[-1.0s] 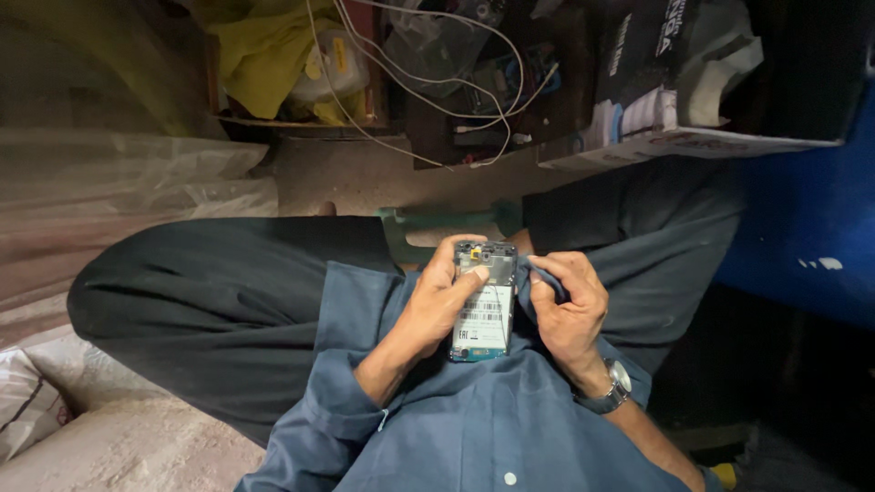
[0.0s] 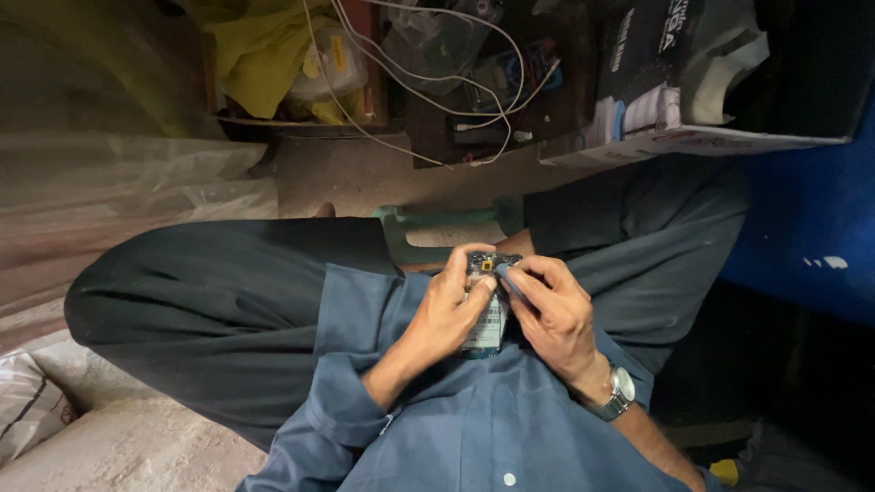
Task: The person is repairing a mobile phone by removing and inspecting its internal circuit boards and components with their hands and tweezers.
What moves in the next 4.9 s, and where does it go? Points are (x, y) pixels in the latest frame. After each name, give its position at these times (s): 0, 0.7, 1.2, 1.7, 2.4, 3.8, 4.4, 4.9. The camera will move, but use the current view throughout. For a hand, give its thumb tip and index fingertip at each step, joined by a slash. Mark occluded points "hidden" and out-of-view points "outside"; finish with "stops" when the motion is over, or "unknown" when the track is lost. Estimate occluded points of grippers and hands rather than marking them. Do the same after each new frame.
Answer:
right hand: (509, 286)/(508, 267) (507, 294)/(506, 267) (503, 291)/(509, 267) (506, 290)/(509, 266) (546, 269)/(545, 259) (543, 258)/(536, 255) (510, 293)/(505, 269) (508, 291)/(507, 267)

